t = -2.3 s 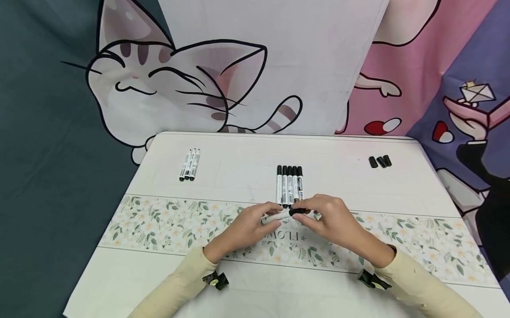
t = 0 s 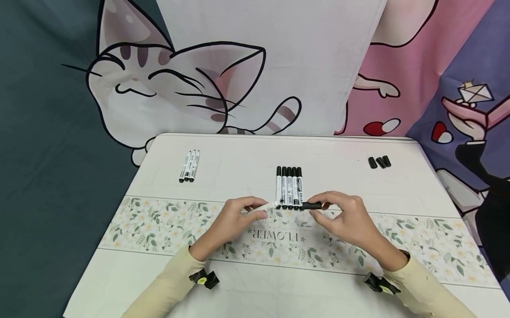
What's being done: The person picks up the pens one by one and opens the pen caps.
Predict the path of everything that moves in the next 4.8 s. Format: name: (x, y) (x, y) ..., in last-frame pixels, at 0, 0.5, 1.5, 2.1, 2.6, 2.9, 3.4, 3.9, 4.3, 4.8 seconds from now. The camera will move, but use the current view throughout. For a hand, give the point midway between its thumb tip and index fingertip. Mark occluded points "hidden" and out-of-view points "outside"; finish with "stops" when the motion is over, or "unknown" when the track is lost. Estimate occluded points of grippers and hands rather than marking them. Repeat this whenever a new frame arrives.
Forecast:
white marker pen: (262, 208) (232, 176) (179, 162) (179, 165) stops
black pen cap: (312, 206) (320, 201) (340, 198) (344, 199) (345, 198) (348, 194) (350, 191) (352, 187) (357, 181) (367, 169)
left hand: (267, 211) (233, 180) (178, 156) (178, 159) (178, 161) (179, 162) (178, 162) (177, 159) (193, 160) (217, 174)
right hand: (310, 210) (319, 204) (340, 201) (343, 202) (344, 201) (347, 197) (349, 193) (352, 189) (356, 183) (368, 170)

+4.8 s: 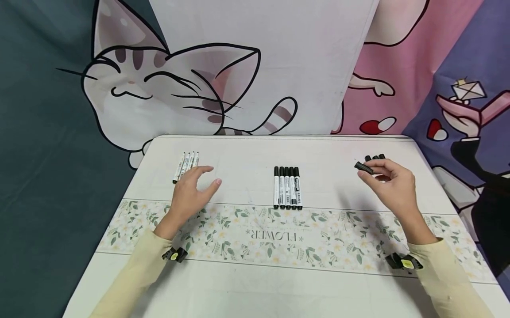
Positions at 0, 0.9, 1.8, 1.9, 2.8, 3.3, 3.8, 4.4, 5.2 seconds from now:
black pen cap: (363, 168) (392, 149) (391, 155) (390, 155) stops
left hand: (214, 175) (232, 199) (248, 214) (250, 215) (254, 213) (255, 212) (259, 200) (266, 189) (275, 186)
right hand: (364, 168) (393, 149) (392, 155) (391, 156) (396, 154) (380, 152) (359, 166) (344, 182) (322, 207)

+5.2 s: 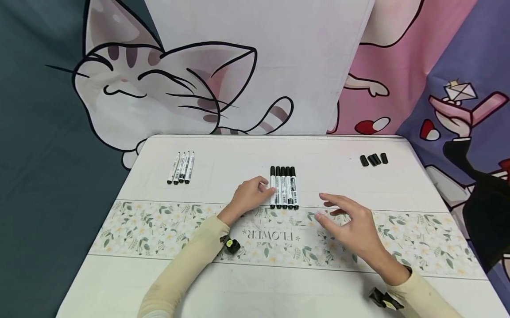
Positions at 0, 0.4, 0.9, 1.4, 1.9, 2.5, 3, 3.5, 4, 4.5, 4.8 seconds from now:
white marker pen: (273, 188) (273, 188) (272, 188) (271, 187) (262, 184) (265, 190) (268, 206) (273, 212) (272, 216) stops
black pen cap: (273, 170) (273, 170) (273, 170) (271, 171) (266, 166) (276, 177) (286, 199) (293, 208) (293, 213) (293, 216) (294, 217)
left hand: (271, 186) (273, 186) (273, 187) (270, 186) (261, 187) (264, 192) (270, 207) (274, 214) (277, 217) (278, 223) (279, 223)
right hand: (319, 206) (309, 213) (306, 215) (307, 214) (308, 206) (314, 195) (303, 197) (289, 210) (287, 216) stops

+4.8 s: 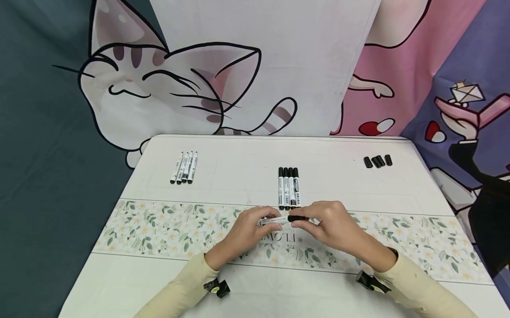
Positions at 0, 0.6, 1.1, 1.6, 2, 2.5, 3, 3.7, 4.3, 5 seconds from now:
white marker pen: (276, 220) (276, 220) (268, 213) (262, 199) (243, 188) (210, 170) (188, 160) (171, 164) (172, 165) (173, 168)
black pen cap: (297, 218) (295, 217) (307, 208) (314, 201) (318, 200) (321, 199) (328, 198) (338, 199) (339, 199) (345, 199)
left hand: (282, 224) (281, 223) (271, 218) (259, 207) (239, 193) (207, 174) (183, 163) (167, 162) (168, 164) (169, 166)
right hand: (290, 221) (292, 218) (303, 211) (311, 205) (315, 203) (319, 202) (326, 201) (336, 201) (337, 202) (343, 202)

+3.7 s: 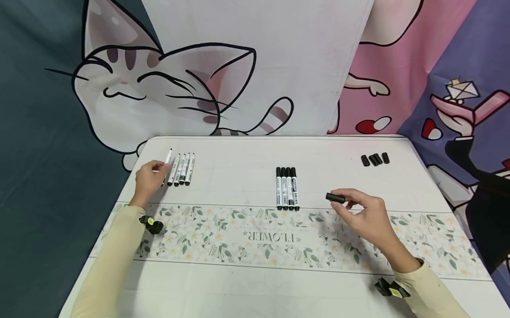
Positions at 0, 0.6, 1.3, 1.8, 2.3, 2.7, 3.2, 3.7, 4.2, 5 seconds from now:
black pen cap: (335, 198) (336, 199) (342, 199) (346, 199) (350, 197) (353, 192) (357, 188) (369, 178) (384, 157) (400, 153)
left hand: (164, 164) (165, 166) (166, 168) (165, 168) (165, 162) (180, 160) (209, 173) (221, 189) (235, 206) (240, 216)
right hand: (333, 201) (335, 201) (340, 201) (344, 201) (348, 198) (350, 193) (355, 189) (367, 178) (386, 159) (400, 155)

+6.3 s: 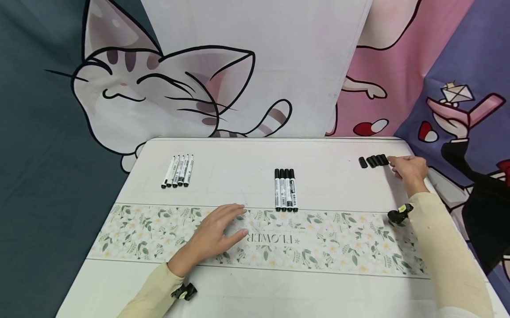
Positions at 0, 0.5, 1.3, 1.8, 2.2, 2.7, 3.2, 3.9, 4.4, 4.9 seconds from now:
left hand: (246, 222) (249, 216) (249, 212) (251, 208) (254, 200) (263, 191) (271, 190) (277, 189) stops
right hand: (392, 159) (395, 158) (376, 166) (353, 182) (337, 195) (316, 210) (309, 216) (301, 219) stops

